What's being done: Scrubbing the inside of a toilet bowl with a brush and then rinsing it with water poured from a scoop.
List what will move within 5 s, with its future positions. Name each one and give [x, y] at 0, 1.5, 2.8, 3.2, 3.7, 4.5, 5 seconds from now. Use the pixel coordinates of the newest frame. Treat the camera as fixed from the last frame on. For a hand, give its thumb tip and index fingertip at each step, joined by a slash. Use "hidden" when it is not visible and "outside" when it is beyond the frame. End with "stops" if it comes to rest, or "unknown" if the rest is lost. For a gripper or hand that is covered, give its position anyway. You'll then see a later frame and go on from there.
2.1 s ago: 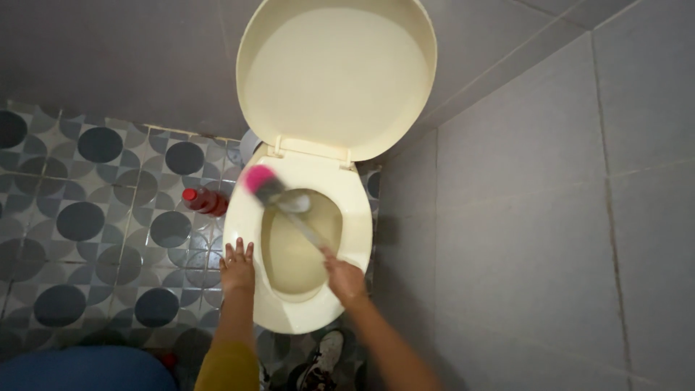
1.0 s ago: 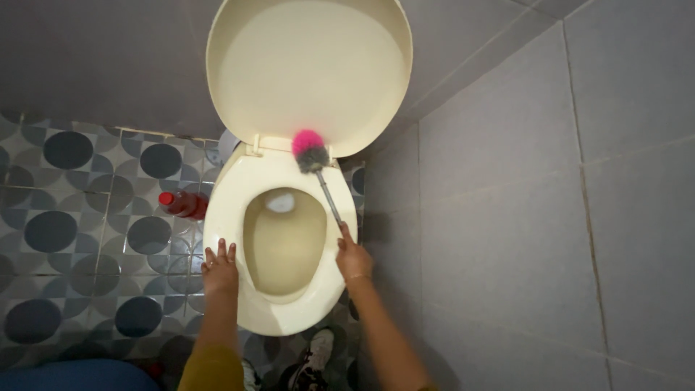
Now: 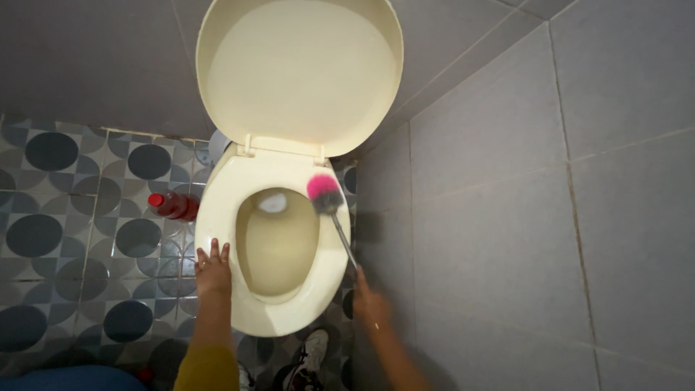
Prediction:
pink and grey toilet brush: [337, 224] [243, 244] [230, 299] [268, 302] [300, 257] [292, 233] [287, 213]
left hand: [216, 269]/[226, 242] [217, 299]/[219, 269] [188, 314]/[189, 281] [191, 314]/[188, 278] [203, 308]/[202, 273] [201, 304]/[199, 266] [193, 300]/[189, 262]
right hand: [358, 290]/[361, 264] [295, 279]/[290, 260] [268, 358]/[267, 329] [307, 364]/[298, 334] [324, 311]/[324, 292] [298, 287]/[305, 259] [289, 254]/[297, 238]

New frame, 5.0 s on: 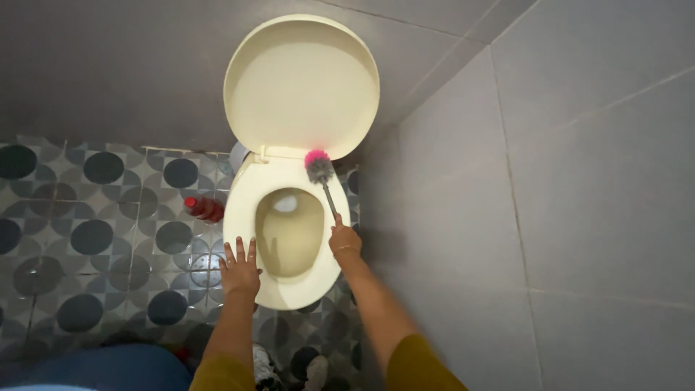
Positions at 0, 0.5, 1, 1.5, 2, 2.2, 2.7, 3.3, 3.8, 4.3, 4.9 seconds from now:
pink and grey toilet brush: [327, 192] [329, 184] [324, 186] [323, 198] [281, 196] [264, 185] [211, 192] [72, 275] outside outside outside
left hand: [260, 270]/[252, 239] [260, 267]/[253, 237] [258, 267]/[251, 236] [257, 265]/[248, 234] [270, 233]/[260, 214] [273, 212]/[261, 203] [216, 226]/[217, 208] [104, 318]/[94, 304] outside outside outside
right hand: [333, 227]/[338, 213] [338, 218]/[341, 206] [334, 223]/[336, 210] [333, 241]/[337, 225] [298, 239]/[299, 228] [279, 234]/[279, 220] [256, 218]/[263, 192] [175, 255]/[175, 227] outside outside outside

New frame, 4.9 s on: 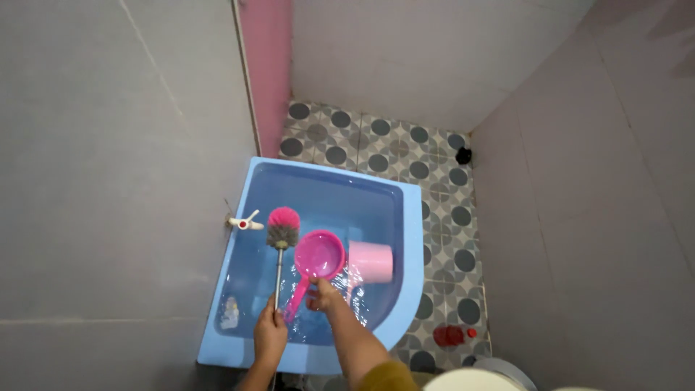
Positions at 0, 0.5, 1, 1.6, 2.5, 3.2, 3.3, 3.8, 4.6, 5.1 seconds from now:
pink and grey toilet brush: [279, 264] [278, 266] [295, 262] [435, 303] outside outside outside outside outside outside
bright pink water scoop: [319, 256] [324, 256] [347, 275] [513, 382] outside outside outside outside outside outside
left hand: [278, 311]/[273, 292] [277, 312]/[273, 294] [291, 306]/[287, 289] [408, 344]/[412, 323] outside outside outside outside outside outside
right hand: [311, 276]/[308, 282] [317, 264]/[314, 268] [349, 285]/[347, 291] outside outside outside outside outside outside outside

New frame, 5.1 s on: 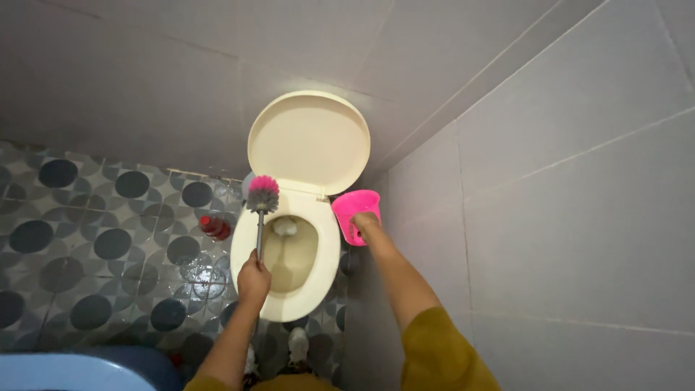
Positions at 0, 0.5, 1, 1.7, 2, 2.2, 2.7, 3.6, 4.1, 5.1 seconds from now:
pink and grey toilet brush: [261, 225] [266, 242] [271, 245] [267, 259] [243, 269] [226, 271] [208, 274] outside outside outside
bright pink water scoop: [357, 214] [356, 217] [352, 229] [345, 237] [311, 214] [292, 212] [281, 220] outside outside outside
left hand: [260, 262]/[255, 248] [264, 277]/[259, 265] [268, 281]/[264, 268] [266, 293]/[262, 281] [246, 304]/[239, 294] [232, 307]/[227, 301] [215, 313]/[210, 305] outside outside outside
right hand: [352, 222]/[352, 226] [345, 228]/[344, 235] [341, 240]/[341, 249] [336, 259]/[337, 255] [308, 245]/[304, 240] [294, 246]/[294, 238] [282, 248]/[281, 245] outside/[50, 378] outside [50, 356]/[60, 360]

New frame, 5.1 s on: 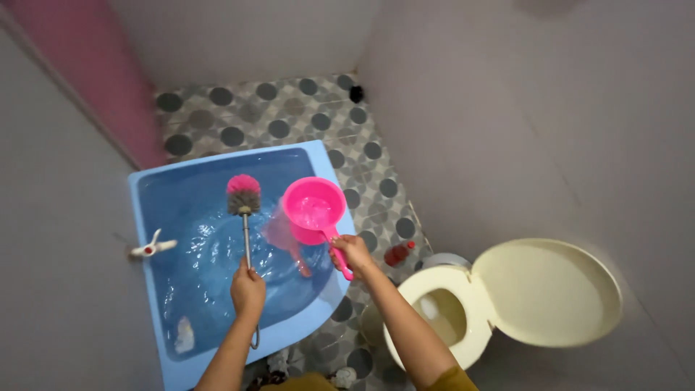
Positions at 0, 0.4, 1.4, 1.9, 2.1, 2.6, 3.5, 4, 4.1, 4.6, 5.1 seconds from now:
pink and grey toilet brush: [245, 230] [318, 229] [410, 287] [412, 296] [415, 300] [418, 306] [421, 309] [462, 312] [466, 313] [437, 290] [315, 230]
bright pink water scoop: [314, 210] [406, 242] [465, 333] [443, 346] [441, 354] [445, 357] [476, 380] [537, 360] [540, 354] [497, 314] [378, 236]
left hand: [251, 270]/[245, 254] [311, 267]/[308, 252] [395, 317]/[393, 302] [394, 326]/[394, 310] [397, 329]/[397, 314] [399, 335]/[398, 319] [401, 337]/[400, 328] [441, 338]/[442, 323] [444, 339]/[446, 323] [415, 320]/[416, 305] [307, 274]/[306, 255]
right hand: [333, 239]/[332, 245] [409, 275]/[407, 280] [452, 337]/[447, 356] [427, 357]/[423, 363] [430, 358]/[422, 369] [428, 363]/[430, 367] [447, 384]/[451, 382] [502, 380]/[508, 378] [503, 378]/[509, 377] [478, 343]/[475, 345] [372, 285]/[379, 280]

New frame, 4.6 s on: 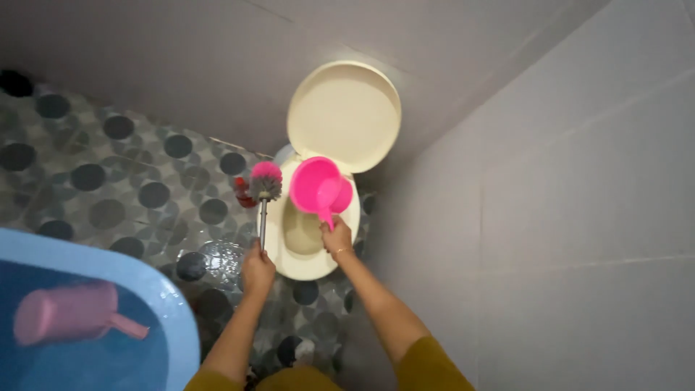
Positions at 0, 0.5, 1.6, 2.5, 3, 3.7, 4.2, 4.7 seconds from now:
pink and grey toilet brush: [264, 213] [58, 275] outside [164, 227] [264, 214] [280, 216] stops
bright pink water scoop: [320, 188] [139, 222] [39, 354] [246, 232] [348, 235] [360, 208] [346, 230] [363, 195]
left hand: [265, 252]/[258, 239] [91, 318]/[76, 303] outside [174, 272]/[167, 257] [264, 247]/[258, 235] [280, 250]/[274, 237] [275, 253]/[273, 245] [274, 251]/[268, 239]
right hand: [323, 223]/[326, 225] [174, 266]/[183, 255] [88, 356]/[96, 354] [265, 263]/[268, 270] [347, 254]/[346, 256] [345, 225]/[349, 229] [348, 258]/[346, 253] [361, 239]/[363, 233]

